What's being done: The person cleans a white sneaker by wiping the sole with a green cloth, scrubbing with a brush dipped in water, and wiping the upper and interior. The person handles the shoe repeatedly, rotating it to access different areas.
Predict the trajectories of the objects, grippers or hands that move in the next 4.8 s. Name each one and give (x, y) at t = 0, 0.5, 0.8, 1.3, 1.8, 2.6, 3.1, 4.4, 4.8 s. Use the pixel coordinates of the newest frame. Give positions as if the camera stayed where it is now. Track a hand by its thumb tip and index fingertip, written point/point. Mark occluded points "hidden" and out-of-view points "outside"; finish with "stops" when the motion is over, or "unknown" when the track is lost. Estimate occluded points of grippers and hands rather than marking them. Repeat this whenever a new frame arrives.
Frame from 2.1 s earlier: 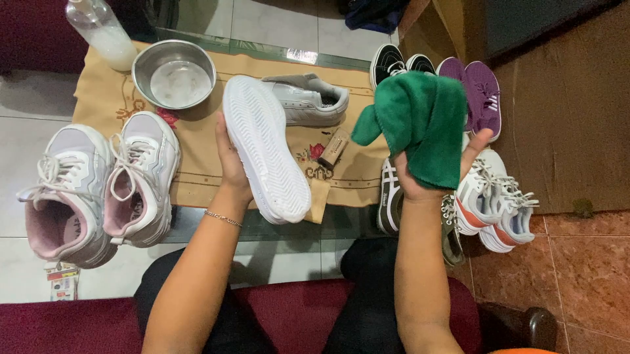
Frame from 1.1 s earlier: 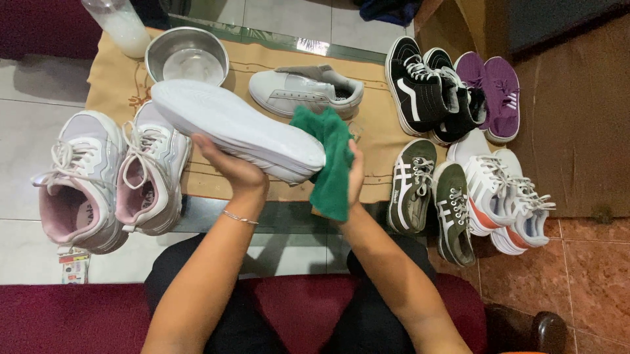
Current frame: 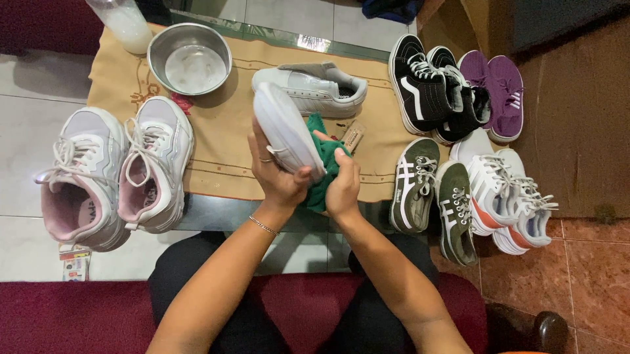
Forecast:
white laceless sneaker: (288, 135) (321, 139) (337, 150) (354, 178) (335, 163) (315, 167) (305, 162) (304, 161) (321, 175)
green cloth: (324, 162) (344, 176) (365, 172) (418, 143) (437, 148) (334, 159) (332, 165) (330, 176) (323, 176)
left hand: (313, 172)/(253, 120) (346, 179)/(301, 120) (355, 184)/(327, 129) (369, 212)/(368, 164) (345, 194)/(319, 129) (290, 154)/(309, 134) (275, 128)/(320, 124) (281, 141)/(299, 133) (317, 145)/(334, 141)
right hand: (339, 149)/(320, 130) (359, 140)/(344, 127) (387, 127)/(367, 127) (459, 130)/(443, 111) (465, 122)/(444, 112) (346, 174)/(334, 115) (329, 169)/(320, 141) (322, 175)/(322, 153) (317, 183)/(317, 155)

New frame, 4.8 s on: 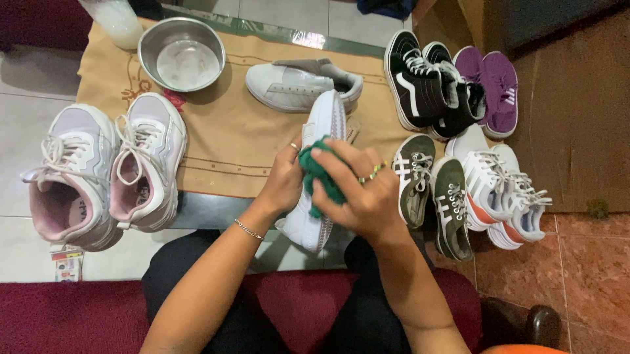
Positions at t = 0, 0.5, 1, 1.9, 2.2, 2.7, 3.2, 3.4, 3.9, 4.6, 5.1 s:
white laceless sneaker: (317, 172) (323, 188) (307, 161) (314, 153) (324, 161) (330, 189) (327, 188) (310, 144) (292, 129) (319, 121) (371, 179)
green cloth: (319, 174) (375, 132) (334, 140) (350, 150) (365, 159) (368, 171) (385, 141) (349, 158) (366, 144) (349, 168) (442, 128)
left hand: (313, 143)/(329, 138) (316, 156)/(338, 151) (282, 125)/(298, 121) (337, 144)/(288, 99) (335, 146)/(299, 107) (345, 168)/(336, 131) (325, 163)/(335, 143) (293, 126)/(287, 103) (267, 120)/(260, 109) (337, 160)/(311, 131) (353, 212)/(352, 195)
right hand: (313, 181)/(312, 152) (383, 115)/(371, 105) (343, 124)/(334, 124) (347, 146)/(350, 124) (372, 141)/(353, 120) (356, 165)/(359, 140) (388, 130)/(378, 125) (352, 146)/(341, 140) (368, 137)/(364, 117) (336, 166)/(345, 146) (442, 118)/(460, 104)

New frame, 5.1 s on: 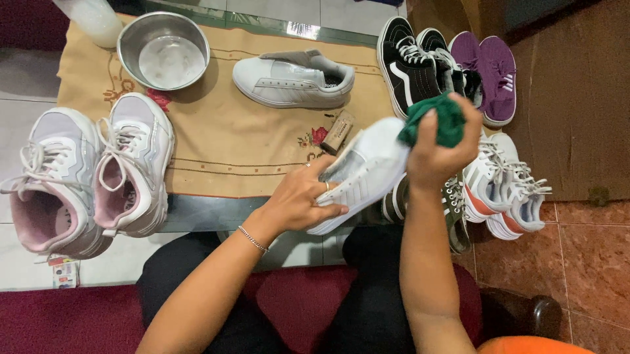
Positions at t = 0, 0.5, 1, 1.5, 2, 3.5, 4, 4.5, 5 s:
white laceless sneaker: (362, 175) (308, 121) (232, 91) (351, 182) (269, 110) (322, 151) (272, 107) (292, 113) (280, 120)
green cloth: (433, 121) (390, 130) (310, 175) (419, 131) (334, 191) (371, 140) (383, 130) (382, 141) (382, 141)
left hand: (345, 210)/(343, 193) (315, 156)/(302, 140) (205, 107)/(225, 92) (320, 168)/(334, 167) (248, 129)/(257, 113) (309, 148)/(313, 153) (253, 106)/(263, 112) (288, 130)/(249, 100) (253, 132)/(310, 162)
right hand: (433, 111)/(452, 96) (396, 135)/(425, 95) (302, 183)/(300, 156) (430, 141)/(421, 109) (325, 193)/(313, 170) (366, 135)/(376, 116) (378, 125)/(396, 114) (317, 146)/(310, 118) (332, 124)/(285, 166)

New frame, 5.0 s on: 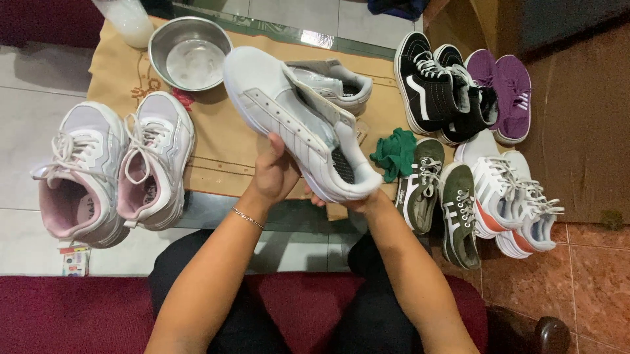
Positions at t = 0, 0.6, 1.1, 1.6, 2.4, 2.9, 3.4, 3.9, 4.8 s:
white laceless sneaker: (300, 126) (300, 119) (294, 120) (256, 109) (109, 107) (71, 136) (67, 146) (95, 116) (324, 159)
light wooden scrub brush with white bristles: (337, 209) (337, 209) (337, 209) (331, 203) (318, 93) (167, 44) (171, 44) (178, 32) (298, 201)
left hand: (275, 137)/(326, 168) (279, 125)/(291, 106) (269, 122)/(292, 103) (213, 101)/(247, 76) (186, 91)/(205, 73) (131, 141)/(149, 123) (130, 174)/(145, 155) (147, 106)/(161, 86) (304, 138)/(324, 143)
right hand: (349, 133)/(301, 171) (340, 155)/(340, 122) (354, 153)/(339, 130) (332, 228)/(318, 175) (328, 121)/(350, 75) (170, 54)/(201, 44) (175, 55)/(205, 38) (186, 47)/(204, 20) (295, 237)/(294, 200)

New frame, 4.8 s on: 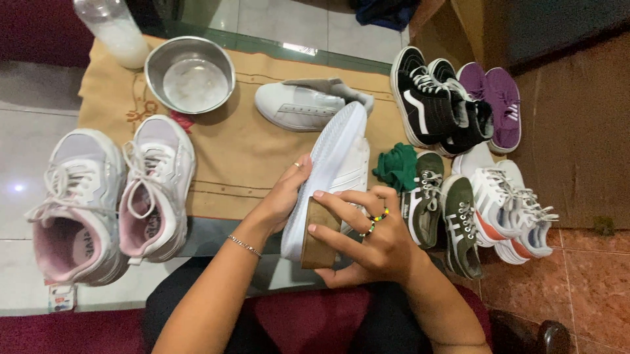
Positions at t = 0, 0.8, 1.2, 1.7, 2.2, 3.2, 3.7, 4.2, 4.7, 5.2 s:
white laceless sneaker: (330, 177) (327, 196) (331, 195) (324, 195) (326, 189) (319, 179) (311, 166) (309, 160) (307, 158) (289, 146)
light wooden scrub brush with white bristles: (321, 233) (363, 155) (369, 140) (349, 176) (357, 143) (336, 165) (322, 206) (329, 182) (329, 179) (319, 204)
left hand: (309, 157)/(328, 161) (321, 160)/(336, 170) (321, 158)/(329, 166) (315, 158)/(325, 169) (312, 157)/(323, 168) (305, 148)/(314, 156) (289, 142)/(300, 154) (282, 136)/(295, 145) (282, 135)/(292, 144) (251, 133)/(267, 141)
right hand: (312, 264)/(312, 228) (347, 190)/(369, 141) (352, 172)/(378, 130) (338, 217)/(347, 165) (343, 174)/(364, 130) (322, 200)/(334, 148) (320, 250)/(315, 194) (321, 219)/(325, 169) (320, 222)/(326, 164) (319, 243)/(319, 194)

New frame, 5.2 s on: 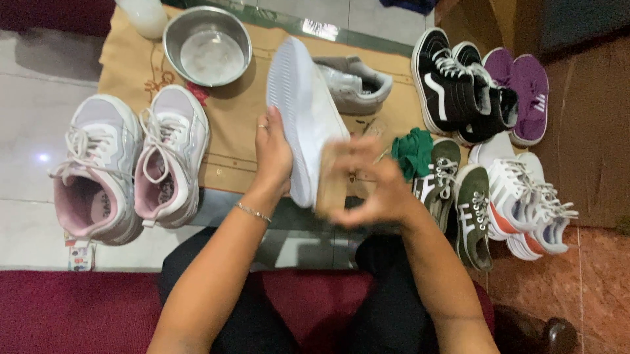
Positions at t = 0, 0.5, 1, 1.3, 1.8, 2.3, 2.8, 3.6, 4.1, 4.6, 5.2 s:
white laceless sneaker: (305, 123) (281, 114) (297, 117) (326, 135) (337, 173) (346, 181) (350, 186) (335, 166) stops
light wooden scrub brush with white bristles: (333, 181) (310, 200) (316, 213) (330, 201) (361, 147) (419, 106) (427, 111) (360, 167) (371, 128) (387, 121) (346, 181)
left hand: (269, 107)/(284, 117) (234, 107)/(259, 105) (252, 106)/(269, 106) (293, 109)/(311, 121) (329, 136)/(342, 144) (334, 146)/(346, 153) (342, 144)/(360, 150) (323, 133)/(336, 146) (318, 131)/(331, 138) (323, 129)/(335, 138) (324, 129)/(331, 135)
right hand: (330, 220)/(333, 172) (306, 224)/(319, 212) (315, 242)/(330, 226) (325, 238)/(348, 211) (343, 183)/(384, 166) (410, 122)/(438, 116) (430, 134)/(447, 127) (345, 203)/(374, 176) (352, 160)/(384, 144) (366, 151)/(402, 142) (337, 223)/(364, 191)

